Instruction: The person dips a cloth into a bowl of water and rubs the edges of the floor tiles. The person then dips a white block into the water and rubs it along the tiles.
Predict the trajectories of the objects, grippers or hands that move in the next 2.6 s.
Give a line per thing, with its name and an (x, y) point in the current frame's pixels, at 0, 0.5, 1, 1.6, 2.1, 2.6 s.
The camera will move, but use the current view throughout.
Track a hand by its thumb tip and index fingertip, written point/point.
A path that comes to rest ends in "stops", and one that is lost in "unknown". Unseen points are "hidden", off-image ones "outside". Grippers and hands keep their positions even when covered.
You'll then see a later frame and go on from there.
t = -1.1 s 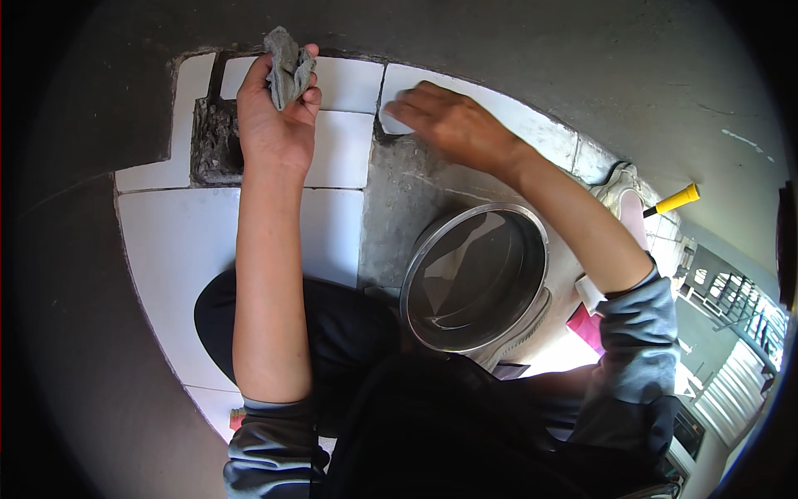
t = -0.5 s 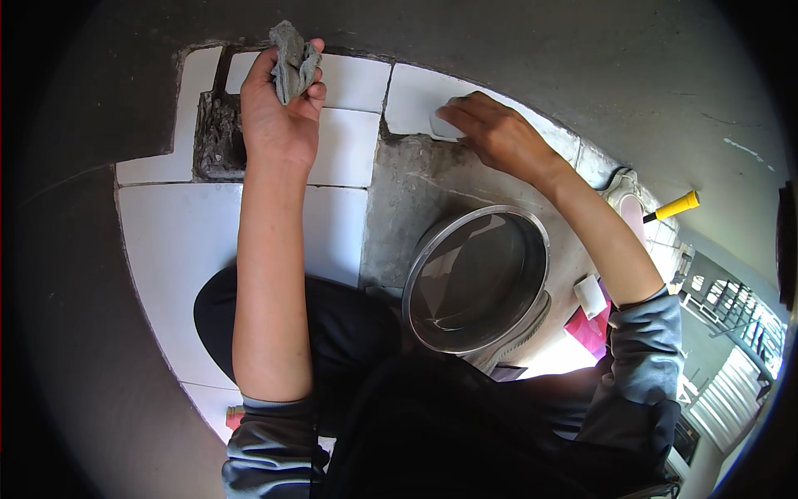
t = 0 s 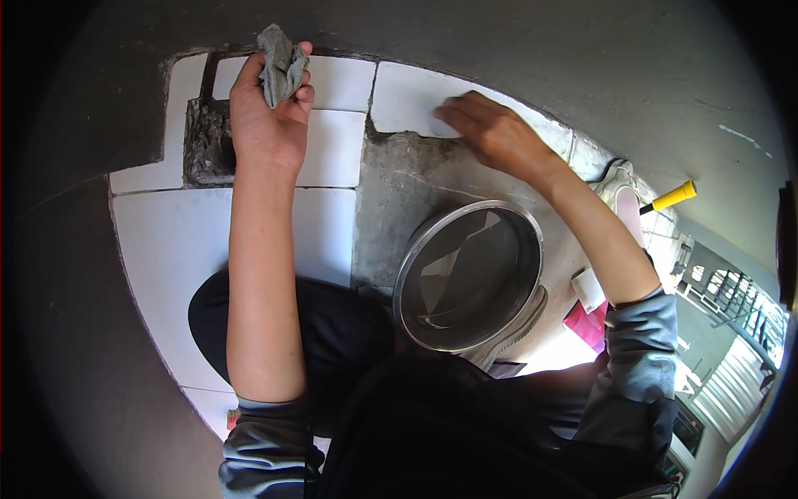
small white block: (446, 124) (427, 125) (441, 125) (471, 128) (464, 125) (438, 125)
right hand: (468, 134)/(437, 114) (465, 136)/(435, 117) (473, 137)/(443, 116) (492, 142)/(468, 117) (479, 139)/(453, 115) (470, 139)/(442, 115)

